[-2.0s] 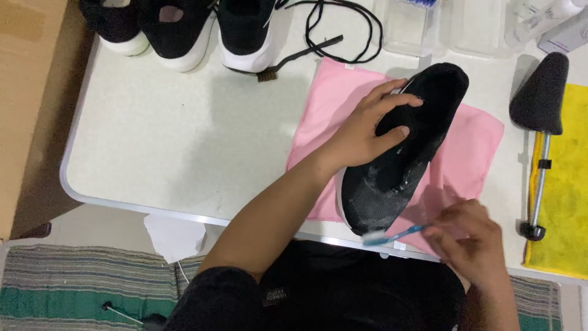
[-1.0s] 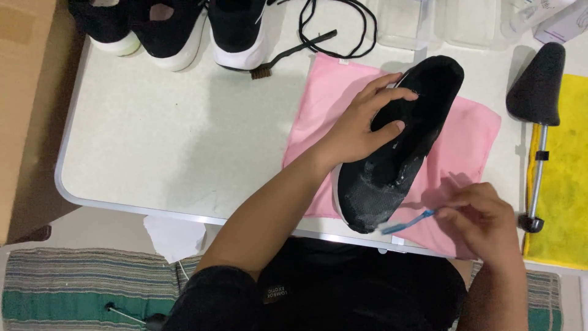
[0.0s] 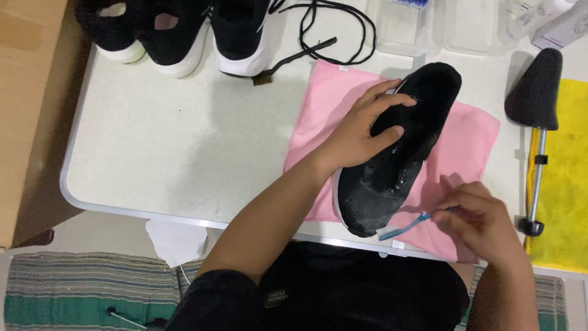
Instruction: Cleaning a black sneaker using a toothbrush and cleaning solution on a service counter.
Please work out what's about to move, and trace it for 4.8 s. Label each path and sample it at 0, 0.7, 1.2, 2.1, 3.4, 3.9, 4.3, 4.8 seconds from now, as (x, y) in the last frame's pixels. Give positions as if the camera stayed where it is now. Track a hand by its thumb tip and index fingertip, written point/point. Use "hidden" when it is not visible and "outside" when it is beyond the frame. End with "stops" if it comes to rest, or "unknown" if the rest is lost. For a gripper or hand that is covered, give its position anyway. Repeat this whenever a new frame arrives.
blue toothbrush: (421, 219) (458, 35) (438, 38) (469, 202) (466, 228) (453, 226) (486, 219) (473, 226)
left hand: (397, 129)/(413, 104) (399, 128)/(415, 101) (399, 129)/(413, 101) (411, 142)/(402, 110) (382, 119)/(363, 128) (384, 122)/(359, 133) stops
right hand: (435, 218)/(436, 212) (493, 46)/(480, 39) (479, 28)/(460, 34) (501, 217)/(497, 213) (488, 238)/(501, 239) (469, 232)/(481, 232) (509, 228)/(522, 225) (498, 232)/(509, 232)

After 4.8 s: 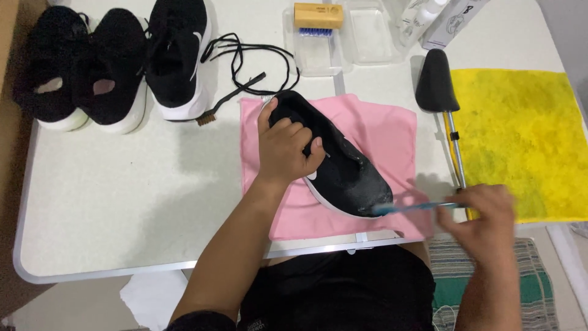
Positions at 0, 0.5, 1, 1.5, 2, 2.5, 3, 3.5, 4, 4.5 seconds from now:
black unlaced sneaker: (334, 155) (334, 154) (335, 154) (335, 155) (334, 152) (312, 172) (310, 175) (310, 176) (309, 172) (309, 171)
blue toothbrush: (420, 207) (409, 216) (414, 212) (428, 204) (435, 185) (420, 151) (355, 40) (374, 47) (411, 99) (372, 201)
left hand: (316, 136)/(301, 150) (316, 135)/(302, 149) (317, 135)/(303, 150) (317, 135)/(304, 150) (320, 129)/(305, 145) (293, 114)/(295, 128) (284, 107)/(272, 92) (291, 111)/(279, 95) (291, 112)/(286, 94) (293, 117)/(288, 91)
right hand: (440, 207)/(447, 204) (424, 217)/(436, 214) (435, 210)/(443, 205) (452, 203)/(459, 201) (449, 188)/(453, 189) (437, 170)/(432, 165) (377, 46)/(372, 49) (404, 46)/(392, 48) (437, 108)/(435, 104) (396, 203)/(396, 198)

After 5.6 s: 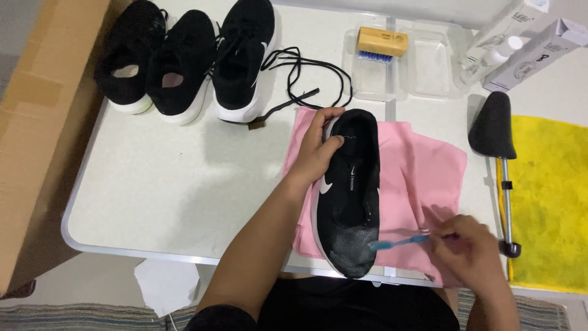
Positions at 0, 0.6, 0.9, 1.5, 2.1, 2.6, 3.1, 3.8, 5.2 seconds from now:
blue toothbrush: (414, 240) (400, 255) (402, 240) (381, 233) (378, 230) (377, 234) (378, 240) (372, 235) (382, 245)
right hand: (433, 240)/(439, 237) (413, 254)/(421, 251) (427, 246)/(422, 242) (402, 239)/(407, 236) (399, 235)/(401, 230) (399, 237)/(399, 235) (393, 238)/(394, 238) (389, 238)/(390, 235) (397, 243)/(399, 245)

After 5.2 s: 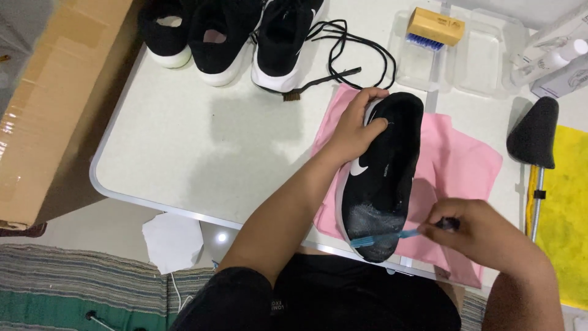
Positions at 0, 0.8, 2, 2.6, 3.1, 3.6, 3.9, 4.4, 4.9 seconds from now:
blue toothbrush: (404, 234) (460, 73) (494, 128) (439, 215) (438, 211) (448, 210) (441, 208) (428, 204) (420, 203)
right hand: (421, 233)/(422, 236) (478, 86)/(473, 77) (523, 133)/(524, 130) (461, 220)/(470, 224) (461, 214)/(472, 219) (472, 214)/(479, 213) (455, 211)/(461, 207) (445, 207)/(456, 206) (439, 207)/(446, 205)

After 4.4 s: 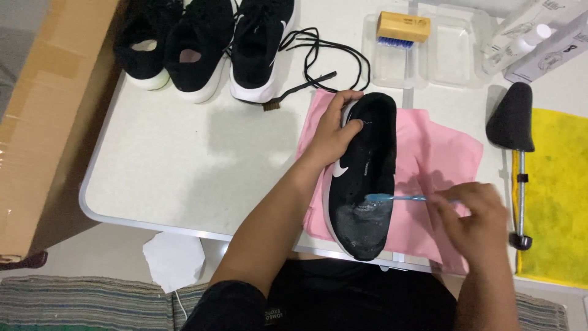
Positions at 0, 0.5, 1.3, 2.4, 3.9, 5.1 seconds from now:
blue toothbrush: (413, 199) (406, 199) (394, 202) (390, 204) (403, 231) (434, 64)
right hand: (430, 200)/(441, 198) (423, 201)/(431, 198) (412, 203)/(415, 204) (408, 211)/(412, 206) (416, 253)/(412, 245) (447, 79)/(441, 72)

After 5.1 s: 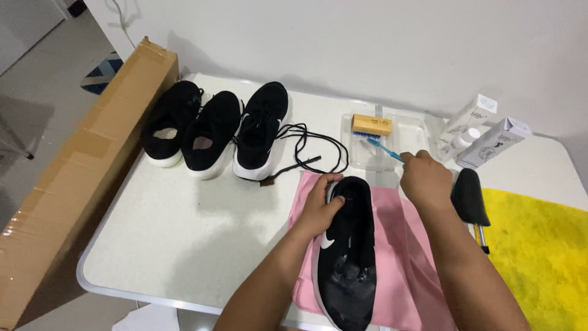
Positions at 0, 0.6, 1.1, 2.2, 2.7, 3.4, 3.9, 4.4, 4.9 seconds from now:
blue toothbrush: (396, 155) (387, 161) (425, 184) (409, 266) (406, 255) (386, 271) stops
right hand: (407, 167)/(402, 161) (406, 164)/(399, 161) (442, 196)/(441, 191) (423, 272)/(424, 267) (421, 266)/(420, 255) (400, 278)/(401, 268) (401, 276)/(398, 264) (403, 272)/(400, 270) (404, 278)/(402, 271)

